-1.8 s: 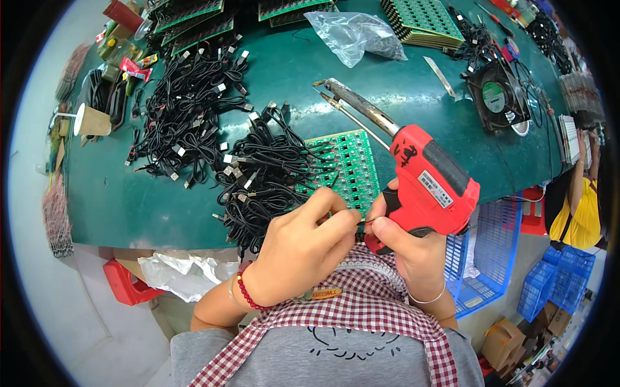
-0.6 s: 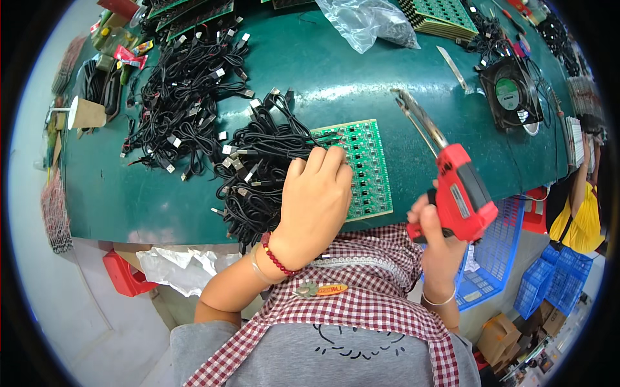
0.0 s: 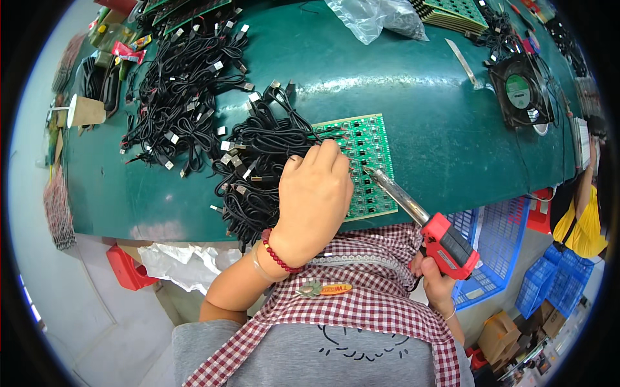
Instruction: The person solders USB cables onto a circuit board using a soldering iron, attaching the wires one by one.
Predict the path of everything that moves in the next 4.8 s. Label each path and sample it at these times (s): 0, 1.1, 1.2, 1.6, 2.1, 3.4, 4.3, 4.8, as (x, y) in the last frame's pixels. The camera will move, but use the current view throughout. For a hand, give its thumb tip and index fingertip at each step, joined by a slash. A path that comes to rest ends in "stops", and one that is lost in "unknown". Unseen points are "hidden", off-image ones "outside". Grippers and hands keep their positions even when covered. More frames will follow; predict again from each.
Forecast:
coiled black USB cable: (351, 166) hidden hidden hidden hidden (310, 182) (283, 165) (281, 165)
left hand: (340, 176)/(339, 171) (341, 177)/(341, 170) (341, 177)/(341, 169) (339, 176)/(337, 170) (343, 177)/(344, 172) (327, 227)/(327, 213) (303, 214)/(310, 173) (173, 43)/(174, 33)
right hand: (419, 263)/(418, 257) (412, 264)/(414, 251) (418, 264)/(416, 261) (420, 263)/(424, 243) (415, 268)/(415, 259) (439, 254)/(432, 245) (468, 225)/(453, 205) (472, 226)/(459, 205)

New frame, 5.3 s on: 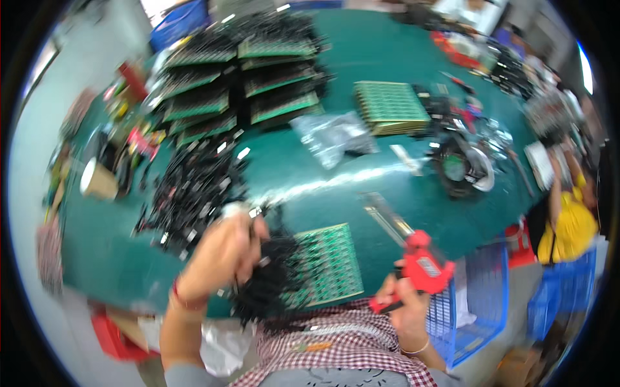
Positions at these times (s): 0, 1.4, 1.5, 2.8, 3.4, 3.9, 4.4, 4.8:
coiled black USB cable: (252, 232) hidden hidden (338, 295) (343, 286) (331, 286) (319, 285) (310, 285)
left hand: (245, 226)/(260, 236) (331, 287)/(329, 294) (328, 288)/(325, 295) (331, 295)/(327, 293) (343, 286)/(340, 282) (316, 295)/(309, 293) (323, 292)/(322, 277) (320, 278)/(315, 279)
right hand: (403, 280)/(399, 264) (360, 283)/(374, 259) (358, 281)/(372, 257) (349, 286)/(353, 279) (355, 279)/(368, 255) (363, 282)/(368, 263) (373, 275)/(380, 255) (383, 288)/(388, 267)

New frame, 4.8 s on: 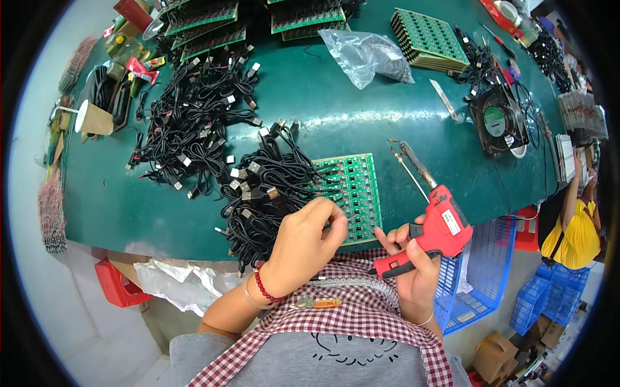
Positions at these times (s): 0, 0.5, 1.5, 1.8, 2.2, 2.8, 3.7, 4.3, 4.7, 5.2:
coiled black USB cable: (327, 226) (339, 242) (339, 201) (340, 203) (343, 208) (344, 209) (343, 209) (344, 207) (344, 209) hidden
left hand: (341, 219)/(335, 220) (352, 234)/(349, 233) (338, 216)/(334, 216) (334, 209)/(330, 209) (336, 211)/(332, 209) (335, 213)/(333, 203) (335, 211)/(333, 204) (334, 210)/(332, 205) (334, 208)/(331, 206) (339, 207)/(337, 202)
right hand: (411, 244)/(418, 219) (372, 236)/(375, 225) (413, 248)/(420, 225) (416, 282)/(413, 270) (408, 285)/(406, 287) (403, 291)/(404, 282) (400, 291)/(401, 284) (402, 290)/(404, 282) (402, 292)/(405, 280) (480, 276)/(472, 255)

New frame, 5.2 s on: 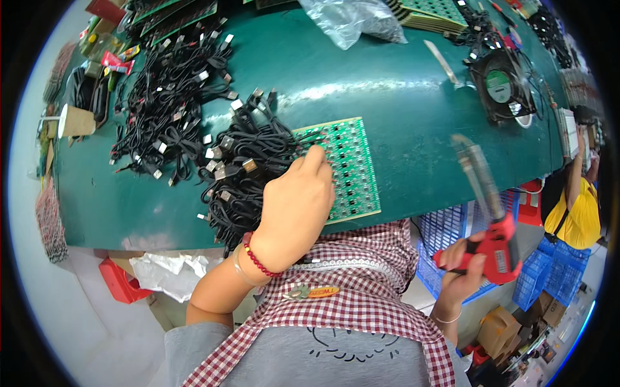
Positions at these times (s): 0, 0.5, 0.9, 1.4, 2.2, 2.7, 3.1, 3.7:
coiled black USB cable: hidden hidden hidden hidden (334, 188) (295, 195) (273, 197) (273, 197)
left hand: (325, 184)/(321, 178) (314, 187)/(311, 185) (323, 182)/(319, 180) (324, 189)/(320, 187) (323, 189)/(320, 184) (299, 223)/(309, 186) (315, 234)/(332, 207) (178, 152)/(179, 137)
right hand: (484, 257)/(475, 233) (535, 167)/(531, 166) (542, 213)/(540, 199) (424, 273)/(420, 260) (395, 276)/(397, 267) (427, 267)/(422, 247) (445, 254)/(438, 232) (458, 244)/(448, 223)

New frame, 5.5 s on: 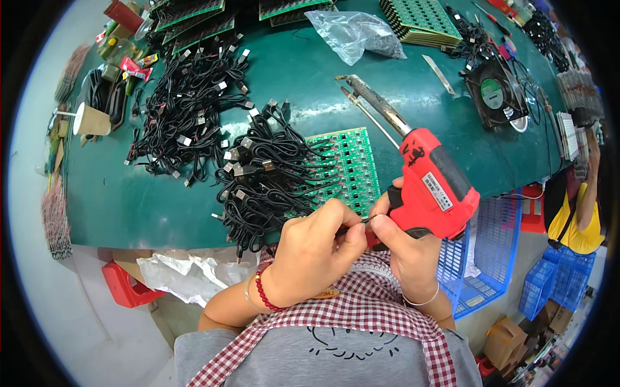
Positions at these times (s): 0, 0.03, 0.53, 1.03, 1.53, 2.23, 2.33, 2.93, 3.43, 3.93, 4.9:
coiled black USB cable: (343, 230) (343, 230) (328, 243) (341, 229) (342, 195) (344, 197) (344, 197) (343, 196) (334, 186) stops
left hand: (359, 227)/(349, 224) (358, 227)/(348, 224) (347, 236)/(340, 233) (359, 223)/(348, 224) (337, 201)/(333, 197) (333, 201)/(330, 195) (334, 201)/(331, 195) (334, 200)/(332, 197) stops
right hand: (375, 222)/(394, 181) (373, 224)/(393, 181) (364, 231)/(376, 186) (364, 225)/(366, 220) (425, 234)/(427, 212) (409, 274)/(409, 273) (407, 277)/(407, 269) (411, 278)/(411, 274) (407, 284)/(406, 279) (403, 284)/(404, 279) (401, 285)/(404, 280)

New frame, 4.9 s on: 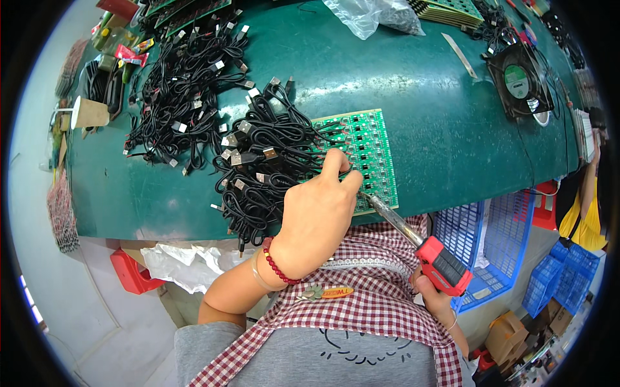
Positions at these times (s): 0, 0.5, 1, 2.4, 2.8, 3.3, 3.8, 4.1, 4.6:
coiled black USB cable: (345, 175) (345, 174) (345, 175) (346, 175) (345, 175) (326, 223) (309, 210) (297, 195) (289, 184)
left hand: (348, 191)/(347, 189) (348, 191)/(346, 187) (348, 192)/(346, 188) (347, 191)/(346, 187) (346, 191)/(345, 186) (315, 239)/(319, 214) (309, 220)/(322, 203) (291, 212)/(307, 192) (320, 197)/(328, 184)
right hand: (412, 281)/(415, 276) (417, 280)/(419, 275) (414, 280)/(416, 277) (427, 276)/(425, 262) (463, 251)/(456, 227) (438, 219)/(428, 195) (442, 213)/(429, 190) stops

